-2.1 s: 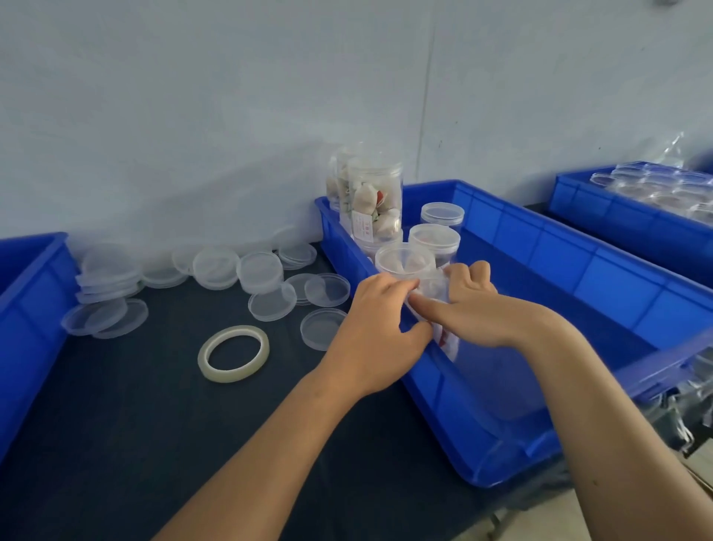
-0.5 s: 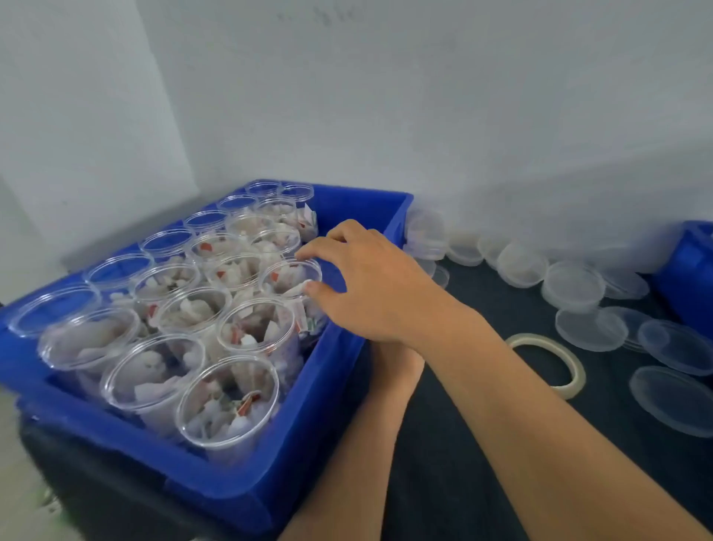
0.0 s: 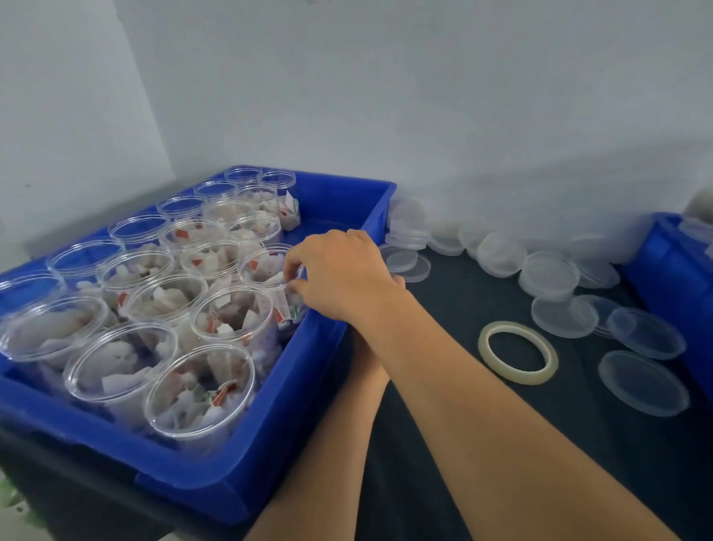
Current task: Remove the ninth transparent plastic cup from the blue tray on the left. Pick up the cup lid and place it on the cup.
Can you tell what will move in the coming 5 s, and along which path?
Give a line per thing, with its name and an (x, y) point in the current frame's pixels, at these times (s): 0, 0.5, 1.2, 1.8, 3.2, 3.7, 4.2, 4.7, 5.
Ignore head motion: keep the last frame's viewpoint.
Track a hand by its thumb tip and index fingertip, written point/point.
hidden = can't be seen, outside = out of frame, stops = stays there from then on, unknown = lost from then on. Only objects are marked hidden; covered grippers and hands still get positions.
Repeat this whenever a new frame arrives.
clear plastic cup of tea bags: (275, 288) (342, 198) (422, 289) (463, 302) (489, 307) stops
round translucent lid: (564, 316) (564, 316) (564, 316) (563, 310) (513, 282) (512, 279) (510, 283) (502, 278) (498, 277)
right hand: (299, 281)/(288, 279) (391, 197)/(379, 195) (450, 282)/(452, 253) (567, 318)/(566, 322) (551, 282)/(525, 279) (526, 290)/(517, 271) (528, 293)/(512, 275) (532, 292)/(529, 265) (532, 292)/(520, 275)

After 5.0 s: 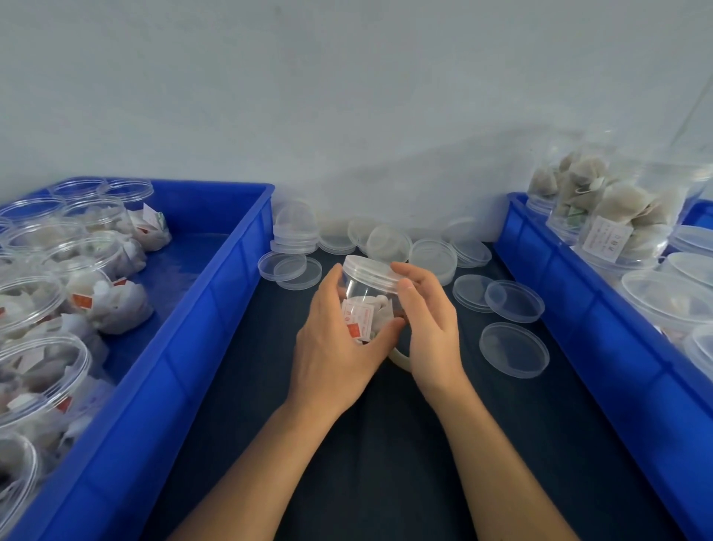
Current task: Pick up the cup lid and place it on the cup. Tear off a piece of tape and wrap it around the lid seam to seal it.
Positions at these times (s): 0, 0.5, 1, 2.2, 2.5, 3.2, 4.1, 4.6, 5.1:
clear plastic cup of tea bags: (367, 307) (365, 306) (371, 307) (370, 310) (368, 309) (338, 296) stops
round translucent lid: (374, 272) (372, 272) (381, 277) (384, 276) (380, 275) (336, 266) stops
roll of clear yellowish tape: (409, 346) (409, 346) (409, 346) hidden hidden (410, 328) (403, 275) (399, 276) (396, 276)
left hand: (403, 319)/(343, 260) (403, 317)/(346, 256) (405, 328)/(349, 257) (405, 329)/(346, 255) (404, 324)/(337, 255) (376, 313)/(303, 266) (371, 297)/(361, 287) (365, 291)/(356, 294) (361, 296)/(353, 299)
right hand: (403, 284)/(393, 268) (404, 283)/(392, 272) (417, 276)/(413, 265) (380, 284)/(392, 275) (380, 282)/(391, 275) (389, 332)/(406, 343) (391, 303)/(386, 297) stops

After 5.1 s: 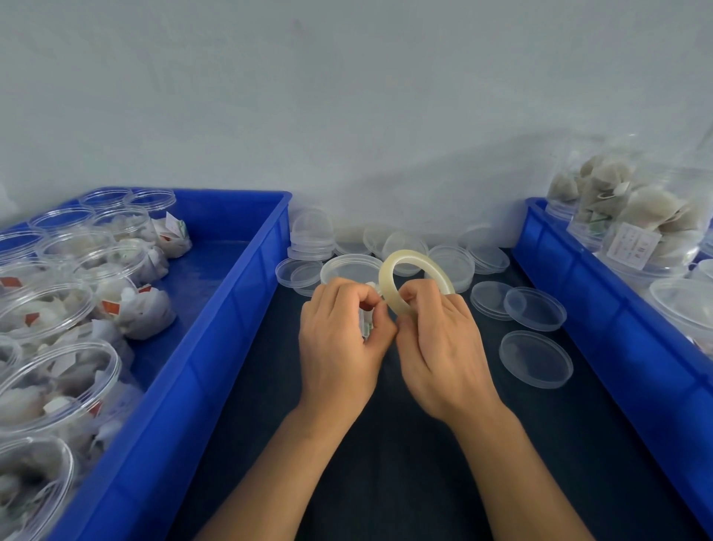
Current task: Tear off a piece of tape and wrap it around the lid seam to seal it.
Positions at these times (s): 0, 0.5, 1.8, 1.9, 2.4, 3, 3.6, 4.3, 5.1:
roll of clear yellowish tape: (417, 284) (418, 284) (432, 282) (425, 283) (427, 286) (434, 289) (424, 290) (421, 292) (428, 291)
left hand: (381, 304)/(372, 307) (387, 299)/(378, 297) (381, 304)/(376, 308) (379, 298)/(373, 305) (389, 301)/(379, 298) (385, 309)/(378, 307) (367, 302)/(340, 296) (400, 322)/(356, 269) (393, 309)/(363, 273)
right hand: (407, 314)/(400, 307) (407, 311)/(400, 307) (412, 303)/(400, 287) (407, 305)/(395, 296) (412, 301)/(404, 307) (407, 306)/(407, 295) (387, 299)/(380, 261) (400, 303)/(399, 270) (404, 305)/(407, 273)

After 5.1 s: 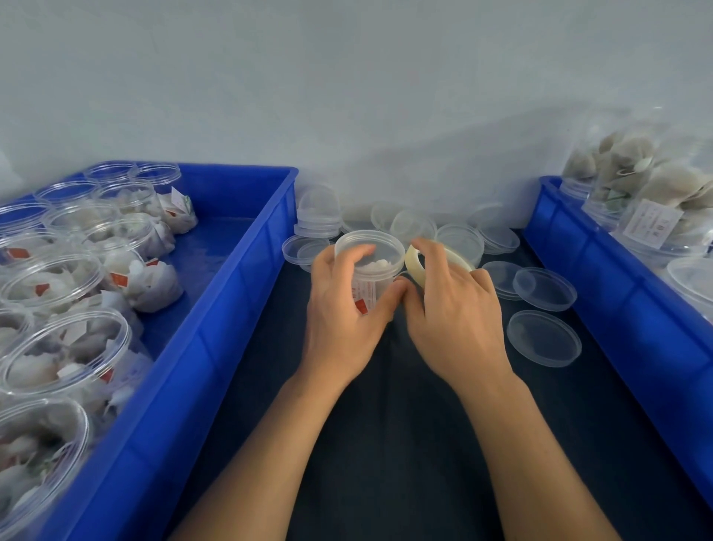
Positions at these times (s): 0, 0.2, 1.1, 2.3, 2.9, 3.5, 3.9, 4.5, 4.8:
clear plastic cup of tea bags: (370, 283) (369, 284) (366, 296) (369, 308) (363, 310) (366, 319) (370, 320) (368, 314) (366, 314)
round translucent lid: (370, 251) (369, 251) (364, 256) (371, 260) (365, 259) (366, 265) stops
roll of clear yellowish tape: (438, 267) (437, 267) (434, 266) (431, 289) (427, 281) (426, 286) (432, 289) (431, 286) (433, 294)
left hand: (402, 284)/(371, 248) (399, 281)/(371, 248) (386, 276)/(364, 253) (385, 276)/(351, 229) (371, 267)/(349, 231) (364, 272)/(355, 233) (383, 269)/(351, 246) (357, 258)/(352, 245) (357, 258)/(358, 249)
right hand: (413, 281)/(416, 248) (409, 279)/(415, 249) (413, 278)/(409, 248) (403, 286)/(404, 258) (408, 279)/(397, 254) (403, 283)/(390, 255) (408, 277)/(393, 258) (416, 279)/(400, 255) (413, 281)/(400, 258)

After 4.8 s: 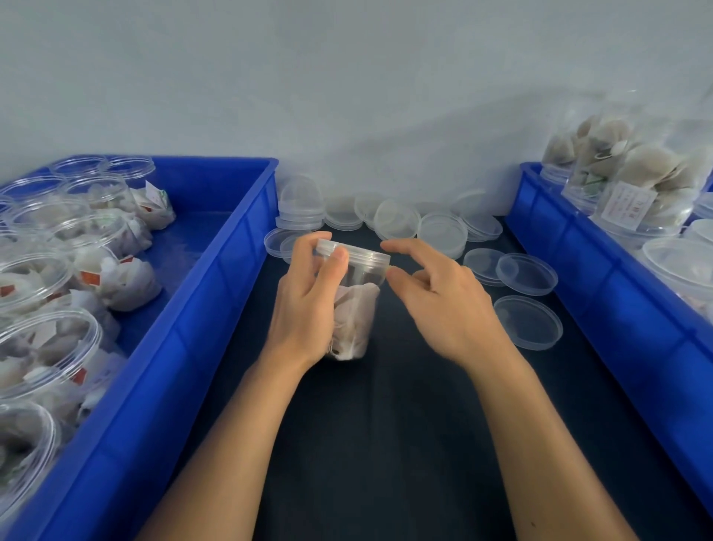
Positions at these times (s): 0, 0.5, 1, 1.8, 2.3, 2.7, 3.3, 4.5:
clear plastic cup of tea bags: (349, 305) (347, 306) (351, 286) (351, 305) (354, 308) (346, 297) (340, 300) (354, 305)
left hand: (337, 248)/(339, 239) (327, 249)/(339, 235) (384, 263)/(331, 223) (358, 257)/(335, 242) (360, 260)/(334, 239) (358, 256)/(328, 230) (341, 253)/(324, 235) (361, 257)/(339, 252)
right hand: (395, 269)/(382, 247) (394, 273)/(378, 249) (388, 266)/(381, 244) (392, 269)/(386, 249) (390, 272)/(382, 265) (393, 273)/(375, 273) (385, 273)/(372, 263) (401, 266)/(390, 255)

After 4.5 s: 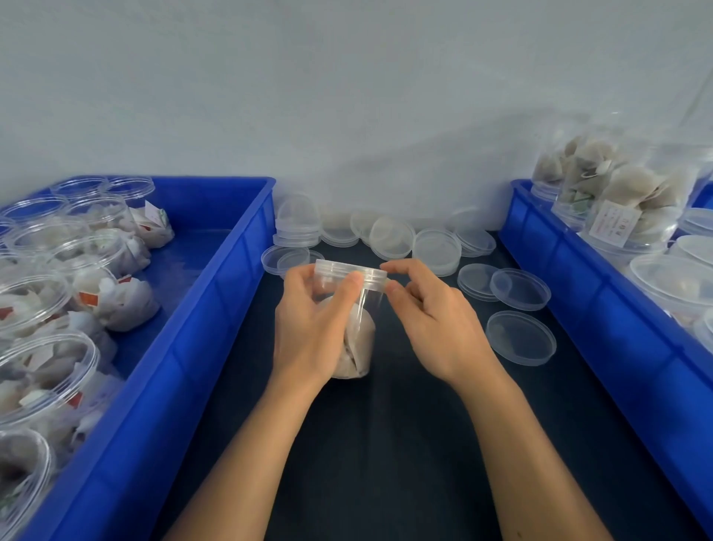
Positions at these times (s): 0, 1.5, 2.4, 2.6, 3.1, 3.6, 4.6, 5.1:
left hand: (355, 277)/(334, 271) (355, 278)/(328, 254) (351, 277)/(318, 254) (350, 272)/(325, 251) (361, 276)/(323, 245) (354, 276)/(329, 250) (350, 271)/(345, 257) (337, 272)/(331, 258)

